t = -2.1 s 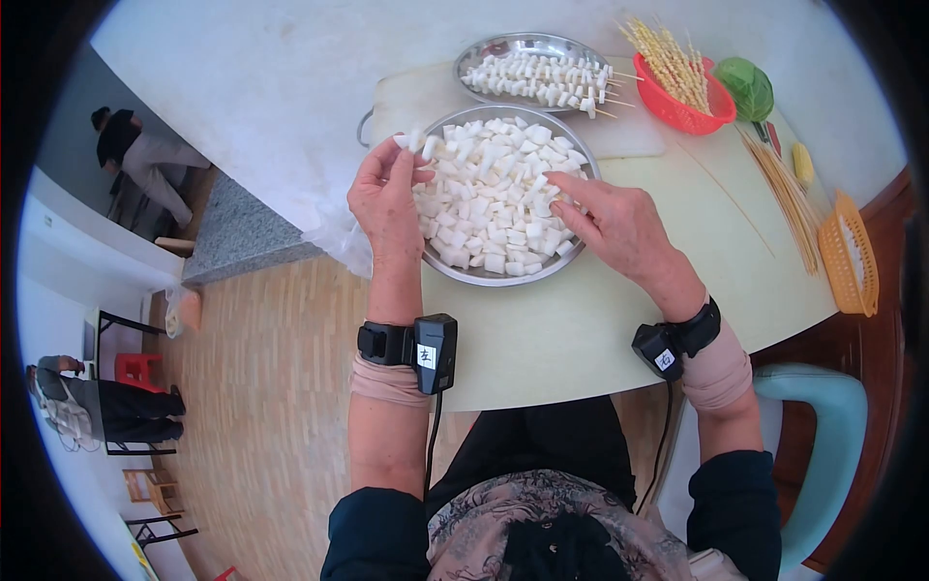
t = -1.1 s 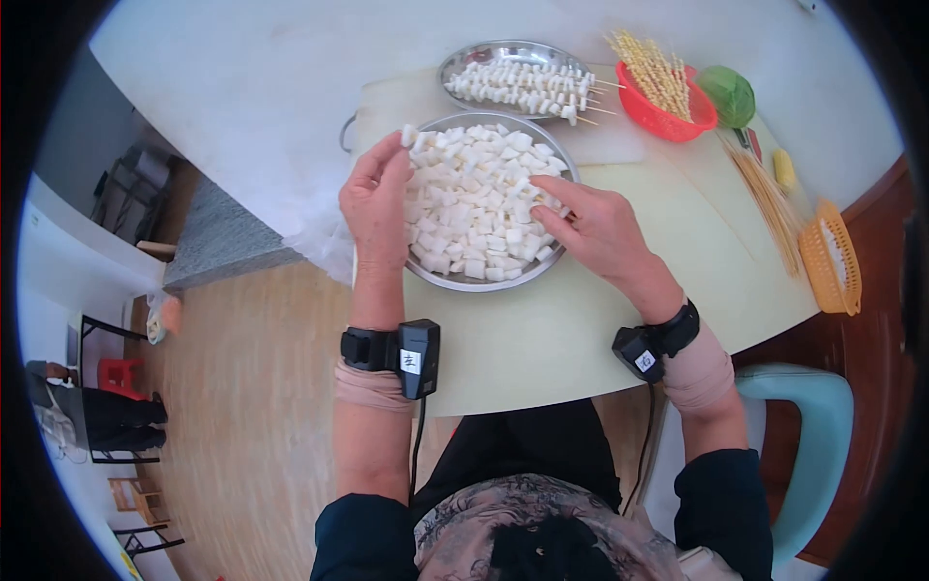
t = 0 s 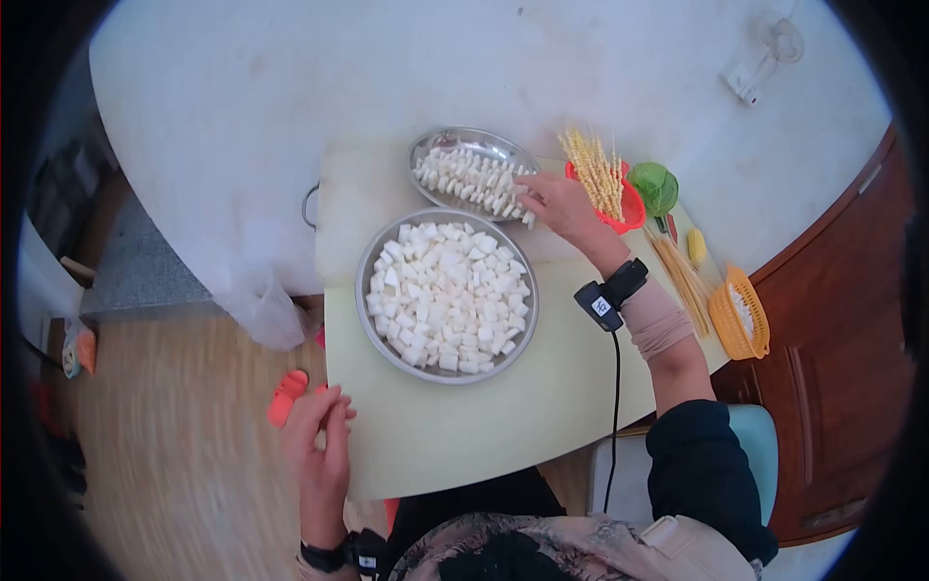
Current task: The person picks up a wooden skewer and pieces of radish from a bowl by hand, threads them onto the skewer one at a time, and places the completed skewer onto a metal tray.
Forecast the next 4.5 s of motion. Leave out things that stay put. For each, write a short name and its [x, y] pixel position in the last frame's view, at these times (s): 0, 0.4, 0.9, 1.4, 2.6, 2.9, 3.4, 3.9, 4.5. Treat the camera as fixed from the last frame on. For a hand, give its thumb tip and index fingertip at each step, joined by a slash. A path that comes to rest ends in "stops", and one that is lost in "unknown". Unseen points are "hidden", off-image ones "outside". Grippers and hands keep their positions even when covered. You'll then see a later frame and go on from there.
thin wooden skewer: [645, 306] [645, 306] [645, 306] [638, 282] [556, 212] [552, 244] [549, 264] [488, 235] [485, 295]
white radish piece: hidden hidden hidden hidden hidden hidden [453, 267] [438, 255] [379, 251]
left hand: [336, 409]/[336, 389] [295, 422]/[295, 404] [318, 407]/[323, 387] [483, 404]/[508, 386] [440, 260]/[447, 251] [447, 265]/[448, 262] [454, 275]/[450, 262] [443, 268]/[439, 257] [379, 258]/[377, 247]
right hand: [523, 198]/[522, 182] [519, 168]/[517, 152] [633, 190]/[632, 186] [653, 298]/[653, 289] [540, 227]/[526, 217] [532, 236]/[520, 232] [532, 243]/[521, 244] [511, 270]/[502, 268] [536, 323]/[512, 303]

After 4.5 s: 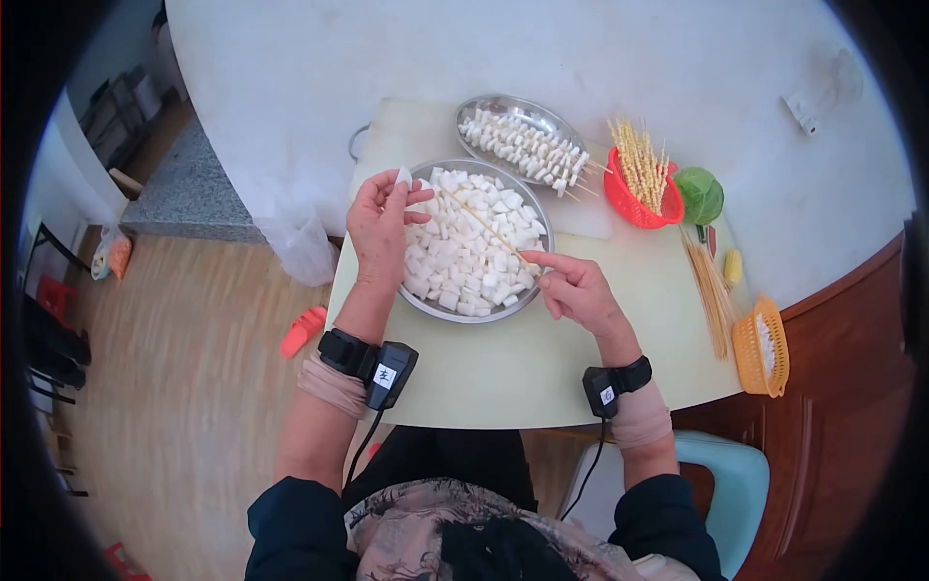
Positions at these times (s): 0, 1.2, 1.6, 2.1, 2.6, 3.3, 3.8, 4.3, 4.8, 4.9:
thin wooden skewer: [491, 229] [476, 241] [475, 245] [483, 248] [481, 247] [467, 214] [478, 196] [477, 227] [461, 224] [465, 222]
white radish piece: [404, 177] [416, 182] [421, 184] [446, 201] [432, 185] [487, 233] [532, 269] [529, 272] [523, 264] [533, 259]
left hand: [402, 182]/[403, 174] [416, 190]/[415, 179] [416, 194]/[415, 181] [438, 204]/[443, 188] [427, 195]/[429, 183] [475, 233]/[484, 220] [509, 279]/[529, 264] [462, 207]/[466, 208] [441, 196]/[452, 207] [446, 199]/[457, 208]
right hand: [543, 280]/[523, 256] [531, 293]/[511, 266] [527, 295]/[507, 269] [524, 293]/[506, 263] [523, 286]/[507, 273] [518, 289]/[507, 293] [524, 283]/[517, 294] [528, 285]/[521, 293] [522, 282]/[524, 276] [524, 280]/[528, 268]

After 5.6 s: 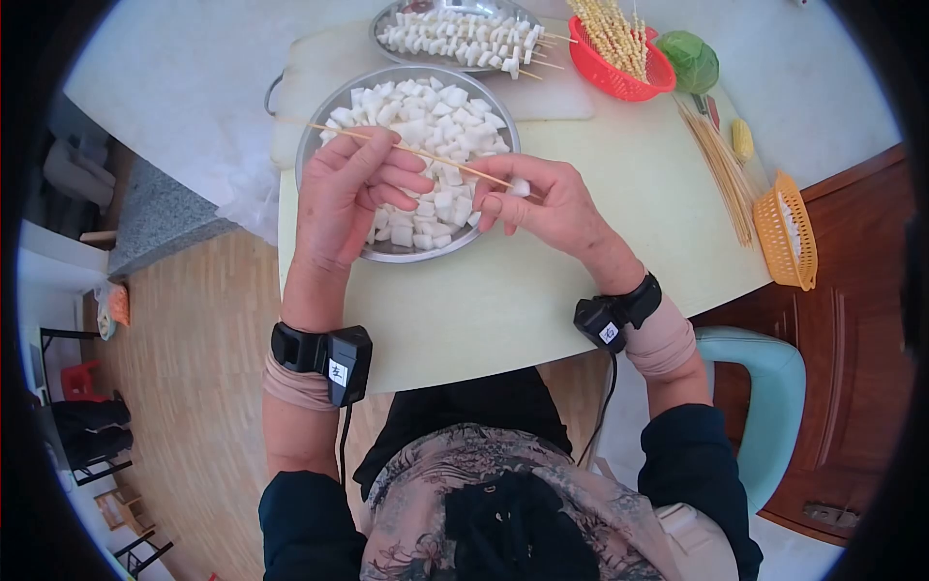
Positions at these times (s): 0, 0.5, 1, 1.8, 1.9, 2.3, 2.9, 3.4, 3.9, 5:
thin wooden skewer: [433, 157] [496, 82] [481, 102] [438, 134] [437, 133] [428, 152] [419, 152] [415, 162] [417, 162] [434, 149]
white radish piece: [520, 187] [563, 158] [543, 170] [541, 188] [540, 188] [537, 199] [529, 201] hidden hidden hidden
white radish piece: hidden hidden hidden [338, 126] [341, 124] [312, 116] [304, 115] [298, 117] [303, 116] [408, 136]
left hand: [378, 134]/[401, 136] [438, 185]/[459, 160] [432, 197]/[453, 172] [337, 131]/[336, 116] [338, 132]/[338, 119] [303, 129]/[308, 121] [299, 129]/[299, 123] [298, 129]/[294, 126] [302, 128]/[296, 123] [397, 149]/[396, 136]
right hand: [486, 202]/[465, 168] [532, 140]/[521, 107] [513, 160]/[502, 119] [504, 179]/[488, 154] [504, 177]/[488, 154] [498, 187]/[480, 162] [496, 189]/[478, 166] [492, 202]/[471, 178] [493, 203]/[474, 179] [493, 192]/[476, 162]

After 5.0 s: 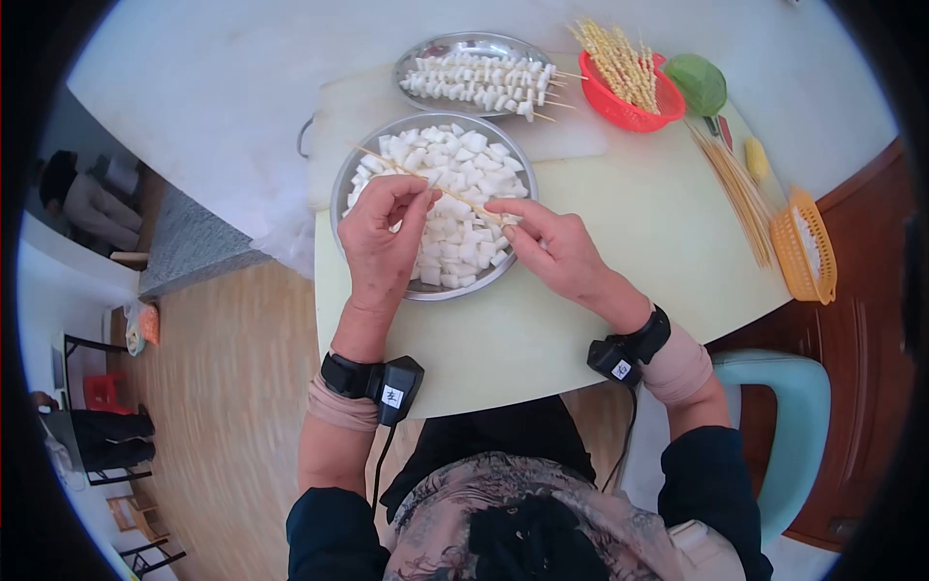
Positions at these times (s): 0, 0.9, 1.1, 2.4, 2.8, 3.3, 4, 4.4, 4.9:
thin wooden skewer: [456, 196] [462, 208] [430, 207] [406, 196] [411, 194] [425, 201] [488, 177] [487, 189] [477, 191]
white radish piece: hidden [540, 251] [530, 256] [503, 233] [503, 231] [525, 241] [549, 228] hidden hidden
white radish piece: [431, 184] [481, 217] [494, 237] [490, 224] [492, 224] [512, 233] hidden hidden hidden
left hand: [421, 197]/[420, 185] [464, 210]/[474, 210] [480, 225]/[486, 227] [474, 235]/[480, 225] [467, 224]/[473, 219] [432, 195]/[447, 202] [374, 183]/[373, 171] [409, 176]/[406, 158] [370, 173]/[368, 168]
right hand: [511, 235]/[494, 207] [499, 243]/[501, 213] [493, 258]/[487, 197] [499, 248]/[479, 216] [498, 245]/[479, 215] [498, 247]/[488, 205] [524, 219]/[508, 189] [533, 221]/[513, 202] [527, 226]/[503, 203]

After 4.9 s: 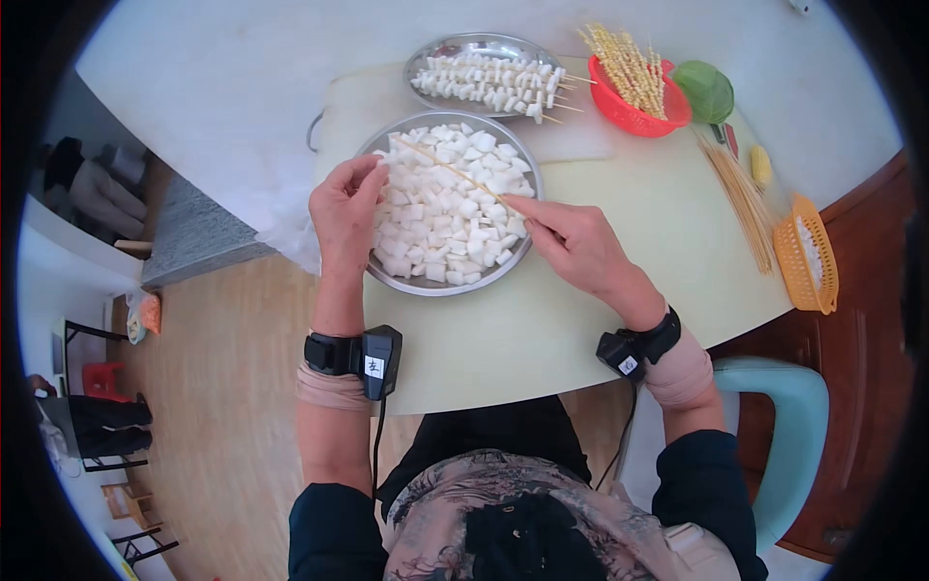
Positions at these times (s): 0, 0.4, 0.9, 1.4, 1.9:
thin wooden skewer: [485, 189] [467, 207] stops
left hand: [380, 168]/[378, 164] [354, 167]/[354, 158] [364, 169]/[360, 158] [367, 167]/[366, 156] [382, 171]/[380, 157]
right hand: [533, 226]/[510, 202] [523, 241]/[497, 215] [522, 242]/[495, 216] stops

